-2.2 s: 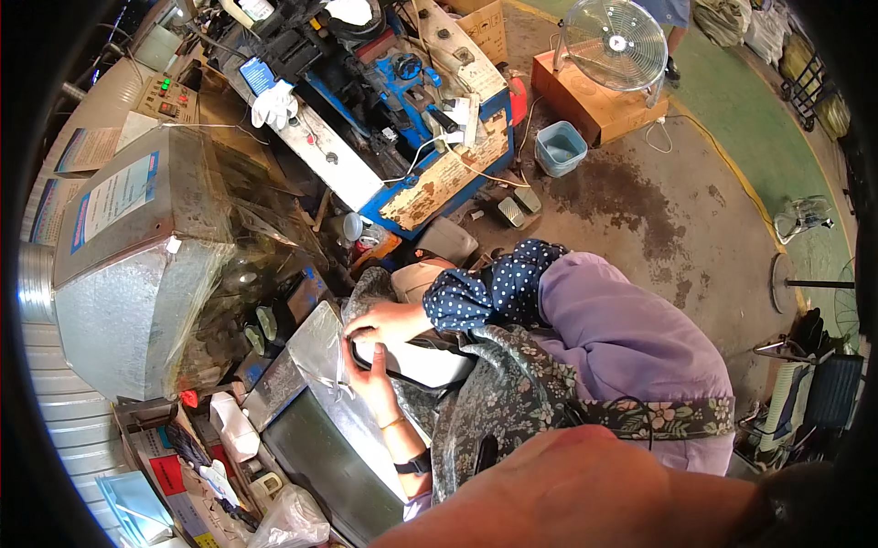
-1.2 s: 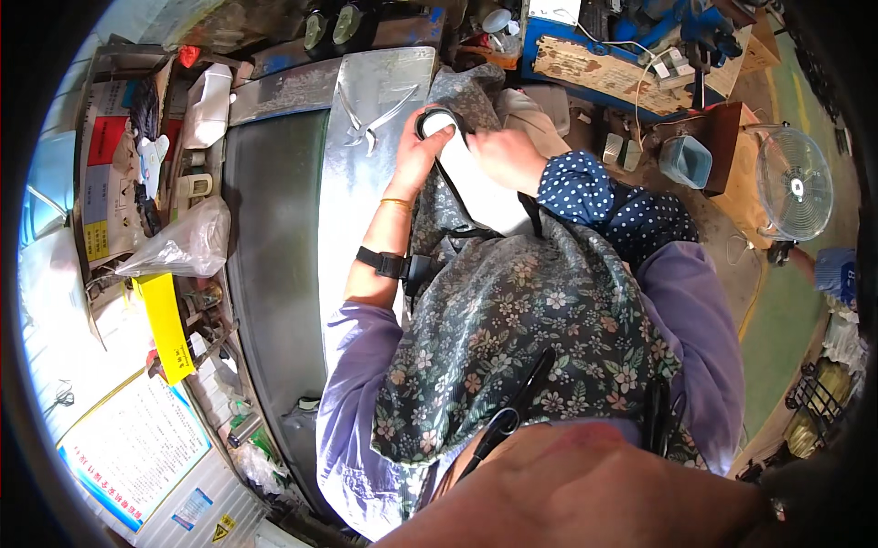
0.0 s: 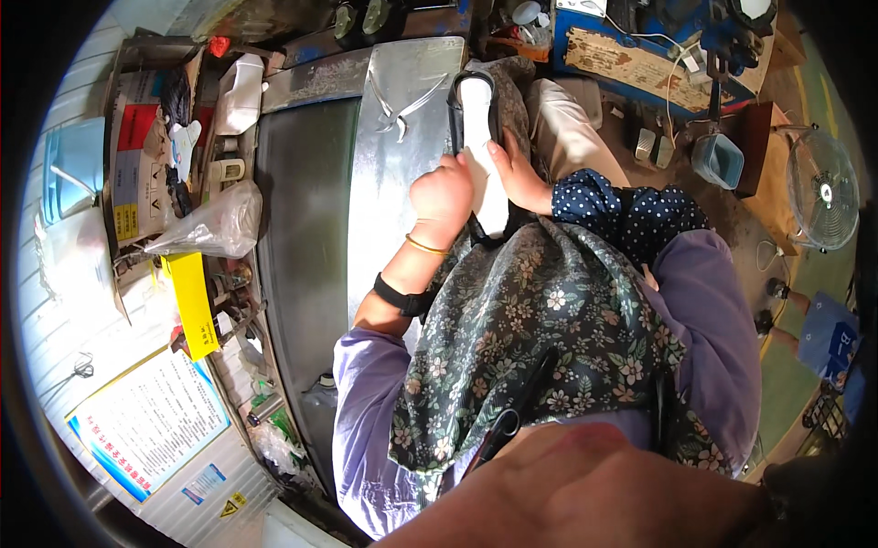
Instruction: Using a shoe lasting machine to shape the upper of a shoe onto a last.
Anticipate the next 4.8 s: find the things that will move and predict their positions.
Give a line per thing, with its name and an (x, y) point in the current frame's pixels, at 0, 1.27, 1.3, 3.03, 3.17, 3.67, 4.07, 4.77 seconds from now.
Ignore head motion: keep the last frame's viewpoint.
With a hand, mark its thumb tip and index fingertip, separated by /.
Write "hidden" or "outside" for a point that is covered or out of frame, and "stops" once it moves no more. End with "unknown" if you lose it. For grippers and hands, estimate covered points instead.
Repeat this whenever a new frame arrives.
black shoe on green last with white insole: (480, 158) (397, 159) stops
black shoe on green last with white insole: (753, 12) outside (572, 19) (508, 144) (517, 144) (518, 146) (504, 150) (509, 148)
left hand: (463, 159)/(449, 175) (457, 75)/(457, 51) (441, 61)/(453, 43) (470, 76)/(469, 70) (477, 73)/(480, 69) (475, 75)/(473, 69) (456, 81)/(456, 75) (466, 79)/(463, 76)
right hand: (490, 146)/(504, 127) (612, 86)/(617, 30) (587, 109)/(588, 51) (512, 86)/(517, 88) (522, 83)/(525, 88) (526, 77)/(531, 80) (499, 90)/(506, 92) (509, 84)/(510, 78)

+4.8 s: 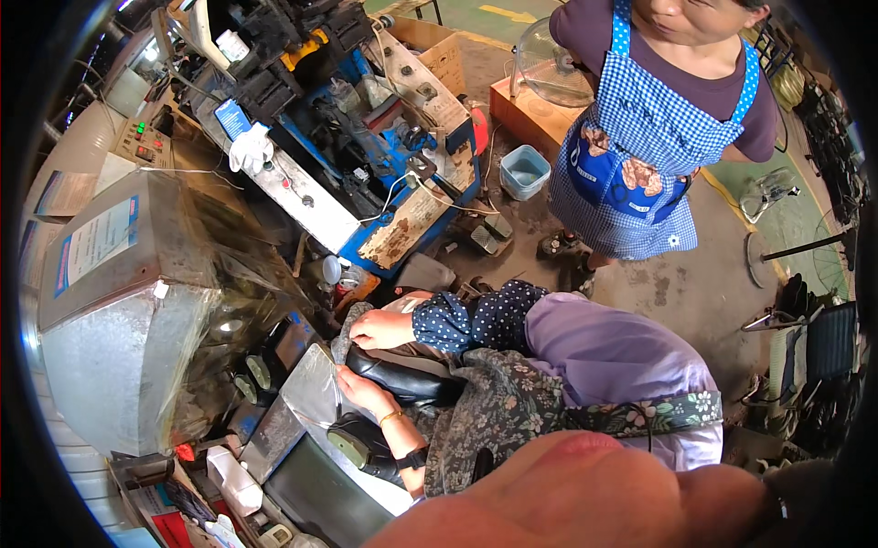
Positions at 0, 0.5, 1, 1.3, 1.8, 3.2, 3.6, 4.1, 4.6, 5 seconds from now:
black shoe on green last with white insole: (362, 447) (362, 447) (362, 447) (362, 447) (362, 447) (378, 444) (377, 453) (390, 388) (406, 389) (408, 394)
black shoe on green last with white insole: (402, 374) (402, 370) (405, 370) (402, 376) (400, 375) (296, 333) (272, 343) stops
left hand: (338, 366)/(337, 363) (340, 359)/(344, 350) (338, 363)/(345, 350) (335, 367)/(342, 355) (331, 372)/(340, 359) (395, 442)/(361, 459) (376, 476)/(359, 464) (358, 398)/(328, 389) (362, 387)/(334, 380) (364, 393)/(335, 391)
right hand: (358, 344)/(355, 339) (368, 344)/(355, 339) (378, 345)/(357, 341) (378, 357)/(354, 350) (342, 341)/(339, 337) (294, 345)/(281, 326) (410, 419)/(394, 420) (340, 369)/(320, 353) (361, 385)/(349, 379) (355, 405)/(349, 395)

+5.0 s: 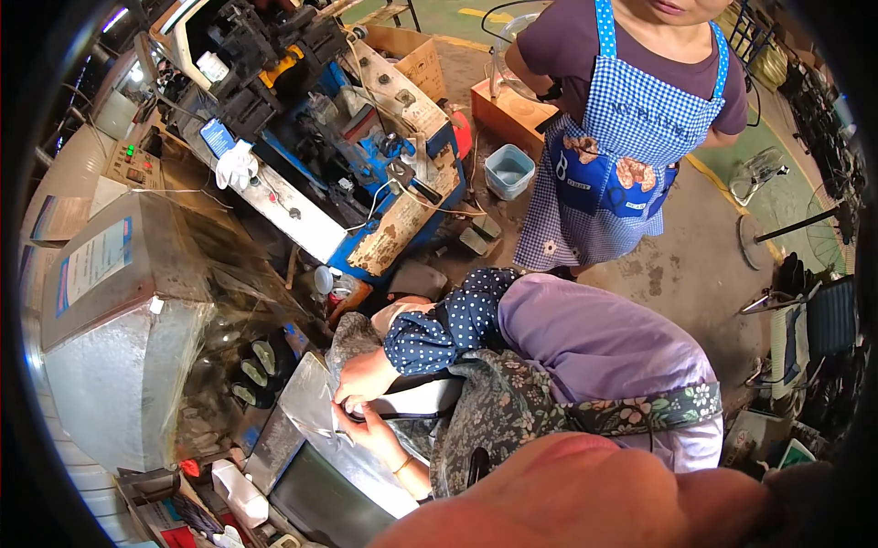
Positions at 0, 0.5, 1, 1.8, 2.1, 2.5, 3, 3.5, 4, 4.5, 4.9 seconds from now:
black shoe on green last with white insole: (405, 399) (401, 398) (402, 365) (307, 78) (311, 89) (312, 93) (292, 84) (284, 79) (289, 79) (289, 75) (283, 80)
left hand: (361, 400)/(332, 400) (355, 395)/(330, 394) (354, 371)/(325, 374) (407, 388)/(401, 384) (406, 386)/(400, 382) (404, 386)/(399, 382) (405, 386)/(399, 381) (319, 506)/(312, 494) (327, 483)/(301, 471) (328, 498)/(284, 488) (338, 467)/(321, 449)
right hand: (352, 412)/(347, 403) (373, 410)/(341, 384) (408, 362)/(380, 343) (310, 103)/(307, 76) (326, 118)/(315, 91) (324, 132)/(313, 97) (296, 115)/(290, 83) (288, 107)/(292, 73) (293, 108)/(297, 78) (289, 99)/(296, 66) (282, 103)/(288, 70)

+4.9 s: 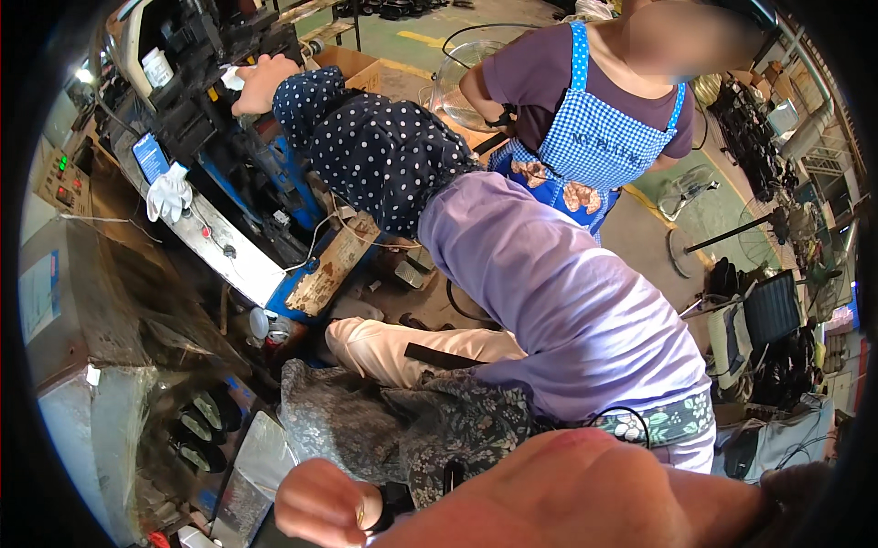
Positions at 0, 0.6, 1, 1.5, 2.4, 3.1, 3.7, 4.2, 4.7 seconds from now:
black shoe on green last with white insole: (240, 82) (252, 68) (263, 85) (265, 132) (334, 440) (394, 487) (214, 518) (191, 480) (191, 480)
left hand: outside/(329, 532) (363, 382)/(370, 386) (367, 379)/(370, 380) (349, 391)/(354, 384) (275, 413)/(285, 398) (395, 516)/(391, 499) (225, 517)/(207, 522) (218, 448)/(195, 458) (299, 465)/(270, 470)
right hand: (235, 110)/(246, 72) (244, 98)/(257, 66) (272, 124)/(276, 85) (297, 177)/(284, 129) (300, 422)/(281, 412) (376, 460)/(359, 462) (395, 384)/(387, 380) (397, 382)/(391, 379) (388, 374)/(384, 372)

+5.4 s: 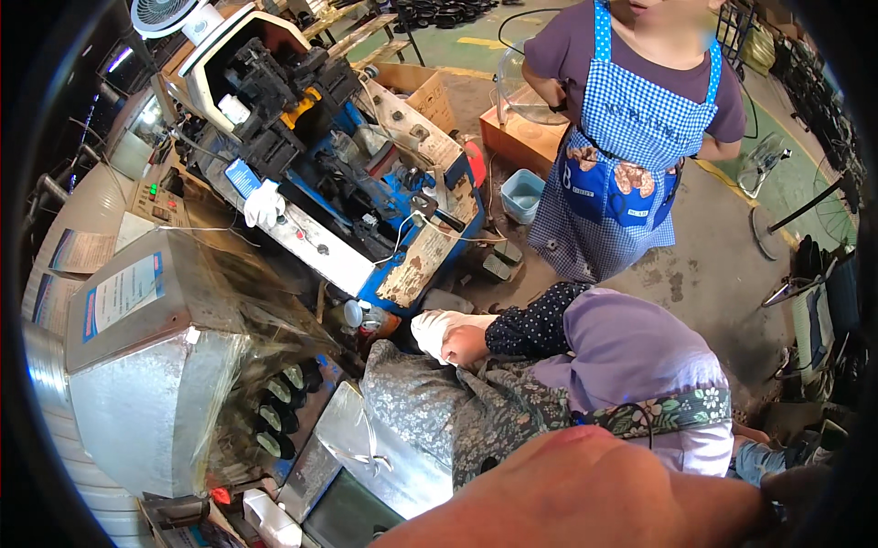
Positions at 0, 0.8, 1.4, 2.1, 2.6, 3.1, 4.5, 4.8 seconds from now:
black shoe on green last with white insole: hidden (399, 418) (412, 422) (421, 411) (430, 404) (415, 412) (412, 438) (406, 452)
left hand: (397, 468)/(379, 474) (432, 436)/(385, 434) (348, 408)/(362, 396) (382, 404)/(368, 400) (393, 398)/(378, 395) (358, 424)/(363, 405) (352, 427)/(364, 408) (366, 471)/(368, 451)
right hand: (452, 359)/(449, 359) (349, 402)/(336, 395) (374, 410)/(364, 407) (399, 370)/(409, 383) (410, 388)/(418, 382) (408, 396)/(409, 390) (365, 433)/(366, 424) (467, 454)/(413, 439)

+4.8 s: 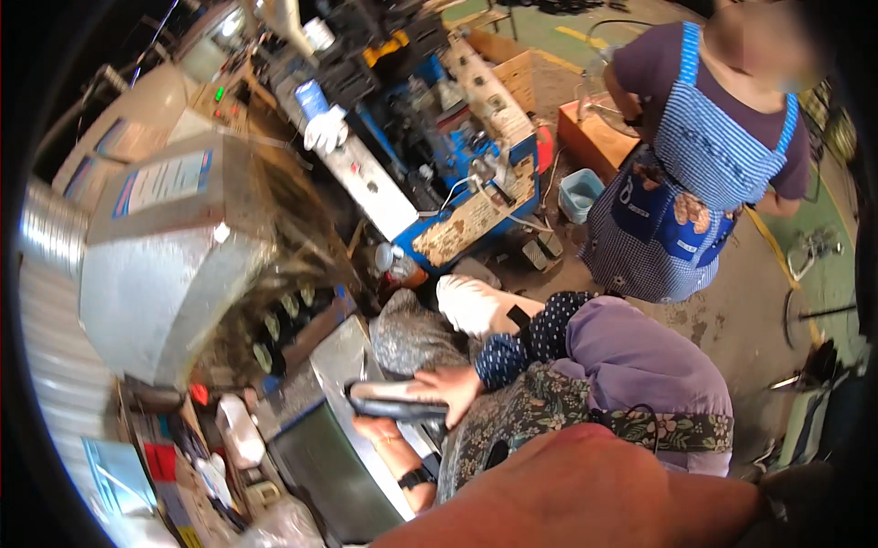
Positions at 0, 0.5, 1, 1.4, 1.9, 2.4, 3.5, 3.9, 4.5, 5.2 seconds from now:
black shoe on green last with white insole: (398, 400) (357, 183) (414, 68) (418, 66) (426, 58) (395, 72) (438, 56) stops
black shoe on green last with white insole: (353, 538) (353, 538) (353, 538) (353, 538) (353, 538) (353, 538) (346, 505) (434, 429) (450, 375) (423, 351)
left hand: (351, 406)/(361, 387) (442, 375)/(432, 363) (437, 371)/(432, 363) (434, 367)/(431, 362) (435, 365)/(433, 360) (375, 431)/(366, 427) (378, 497)/(372, 500) (369, 430)/(360, 398) (394, 368)/(385, 359) (405, 364)/(387, 351)
right hand: (455, 422)/(409, 389) (463, 189)/(443, 153) (449, 84)/(441, 60) (447, 89)/(434, 66) (445, 111)/(432, 81) (429, 73)/(421, 45) (436, 278)/(425, 278) (395, 427)/(348, 386) (385, 367)/(374, 355) (410, 355)/(397, 344)

